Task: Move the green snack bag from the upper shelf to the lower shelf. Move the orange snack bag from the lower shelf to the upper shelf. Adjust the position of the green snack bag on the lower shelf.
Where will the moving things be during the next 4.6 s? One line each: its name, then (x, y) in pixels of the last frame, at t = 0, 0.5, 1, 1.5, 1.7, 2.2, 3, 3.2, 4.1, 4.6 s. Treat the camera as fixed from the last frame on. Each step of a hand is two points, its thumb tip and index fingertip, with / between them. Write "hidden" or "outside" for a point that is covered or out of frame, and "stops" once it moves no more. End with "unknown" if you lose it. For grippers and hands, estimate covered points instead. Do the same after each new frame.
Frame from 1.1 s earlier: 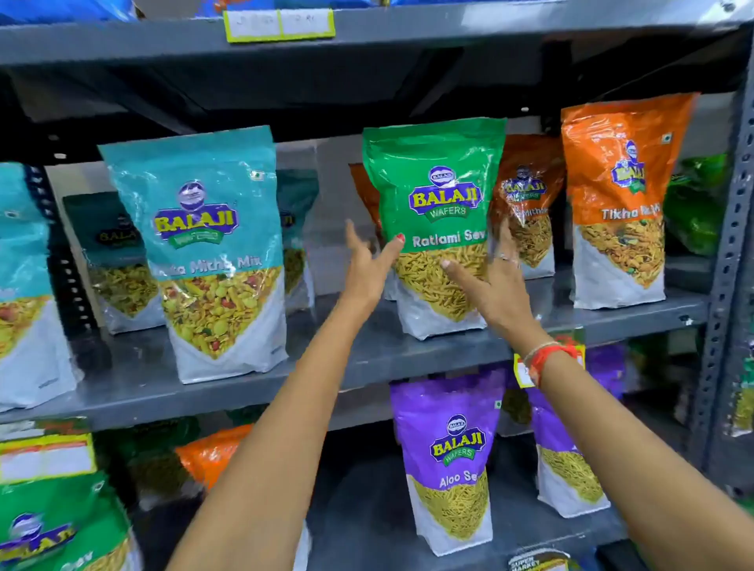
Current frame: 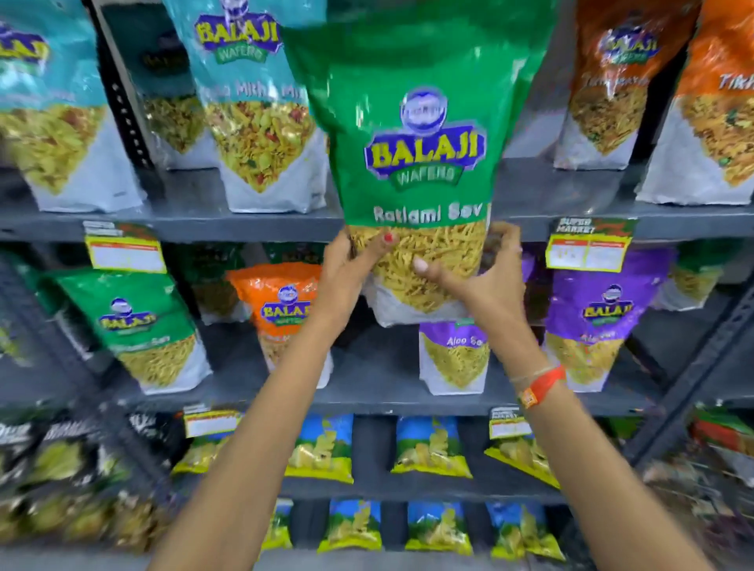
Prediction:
green Ratlami Sev snack bag: (422, 159) (394, 324) (383, 329) (381, 334) (381, 334) (381, 334) (381, 334) (381, 334) (381, 334) (376, 328)
orange Tikha Mitha Mix snack bag: (283, 318) (283, 318) (283, 318) (283, 318) (290, 315) (262, 328) (439, 86) (502, 27) (502, 68) (502, 68)
left hand: (404, 238)/(390, 218) (370, 353)/(366, 334) (359, 351)/(355, 334) (277, 357)/(255, 346) (289, 354)/(260, 324) (259, 372)/(245, 351) (419, 184)/(402, 160) (477, 104)/(452, 94) (441, 196)/(416, 152) (356, 321)/(332, 297)
right hand: (411, 265)/(472, 232) (368, 361)/(425, 364) (360, 367)/(405, 368) (308, 383)/(342, 365) (286, 370)/(326, 340) (263, 375)/(291, 342) (430, 200)/(487, 160) (479, 126)/(533, 93) (467, 267)/(491, 250) (365, 362)/(396, 359)

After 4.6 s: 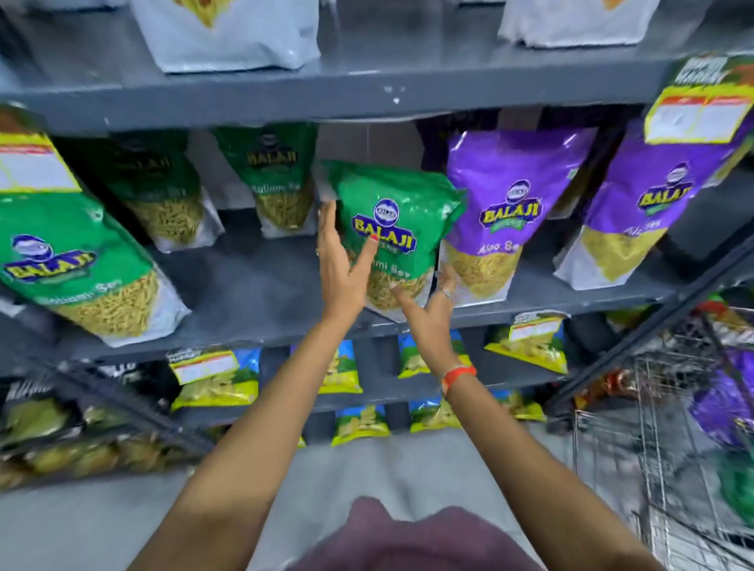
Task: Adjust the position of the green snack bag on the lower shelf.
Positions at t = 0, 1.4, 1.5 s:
green Ratlami Sev snack bag: (391, 239) (284, 244) (282, 247)
left hand: (374, 234)/(335, 205) (236, 268)/(232, 250) (234, 270)/(232, 253)
right hand: (386, 283)/(417, 274) (287, 283)/(316, 260) (285, 285)/(314, 262)

